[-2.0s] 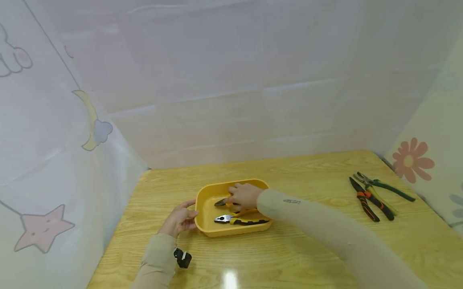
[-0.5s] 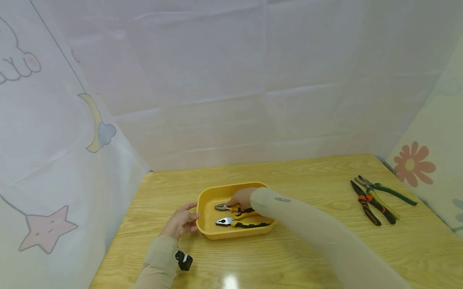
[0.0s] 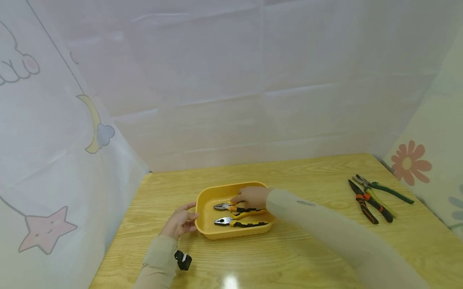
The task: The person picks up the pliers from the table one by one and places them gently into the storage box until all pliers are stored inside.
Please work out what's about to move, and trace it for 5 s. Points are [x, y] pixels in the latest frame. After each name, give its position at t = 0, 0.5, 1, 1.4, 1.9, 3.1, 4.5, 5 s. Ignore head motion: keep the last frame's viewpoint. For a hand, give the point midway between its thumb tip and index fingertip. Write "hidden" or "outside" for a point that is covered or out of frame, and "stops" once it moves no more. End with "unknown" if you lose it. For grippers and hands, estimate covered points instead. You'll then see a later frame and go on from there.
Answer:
right hand: [242, 208] [253, 206] [262, 207] [270, 207] [278, 206] [295, 200] [319, 201] [324, 203]

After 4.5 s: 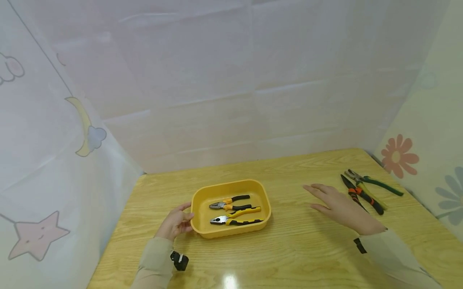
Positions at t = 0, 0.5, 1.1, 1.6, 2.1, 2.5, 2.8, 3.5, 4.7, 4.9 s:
right hand: [313, 197] [318, 198] [326, 201] [334, 199] [342, 200] [348, 199] [351, 200] [358, 200] [357, 197] [353, 197]

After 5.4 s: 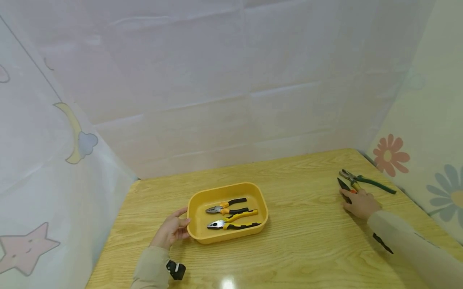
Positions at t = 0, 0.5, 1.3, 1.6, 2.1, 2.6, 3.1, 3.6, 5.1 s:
black and red needle-nose pliers: [348, 191] [344, 187] [338, 187] [336, 186] [333, 186] [325, 186] [317, 187] [309, 188] [283, 193]
right hand: [349, 198] [346, 192] [337, 192] [335, 192] [332, 192] [324, 192] [315, 193] [307, 194] [282, 201]

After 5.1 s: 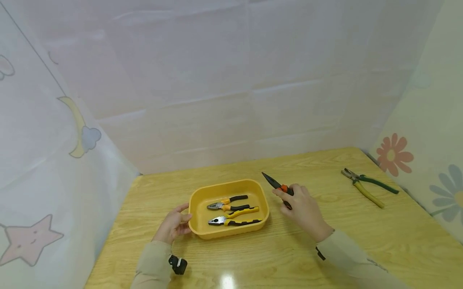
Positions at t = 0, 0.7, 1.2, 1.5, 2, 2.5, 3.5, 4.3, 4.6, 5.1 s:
black and red needle-nose pliers: [284, 190] [271, 193] [262, 196] [258, 196] [249, 198] [240, 199] [234, 205] [238, 209] stops
right hand: [283, 199] [271, 202] [262, 205] [259, 205] [252, 208] [244, 210] [241, 216] [249, 211] [258, 209] [273, 208]

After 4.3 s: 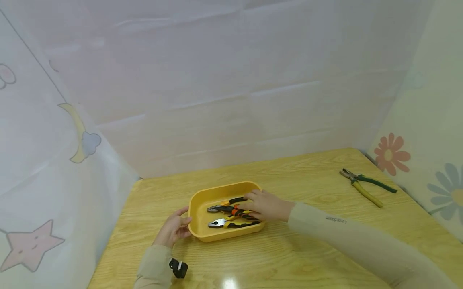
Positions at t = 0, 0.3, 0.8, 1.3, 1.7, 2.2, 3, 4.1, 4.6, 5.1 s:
right hand: [249, 212] [258, 210] [272, 210] [285, 207] [299, 207] [307, 205] [328, 205] [346, 203] [349, 198] [353, 196]

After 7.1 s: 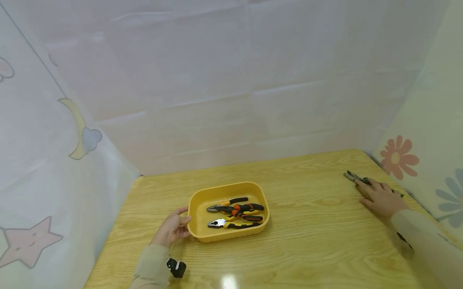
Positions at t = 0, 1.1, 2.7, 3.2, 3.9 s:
green and yellow pliers: [364, 181] [363, 182] [357, 183] [350, 181] [341, 181]
right hand: [363, 188] [363, 184] [359, 189] [357, 190] [350, 192]

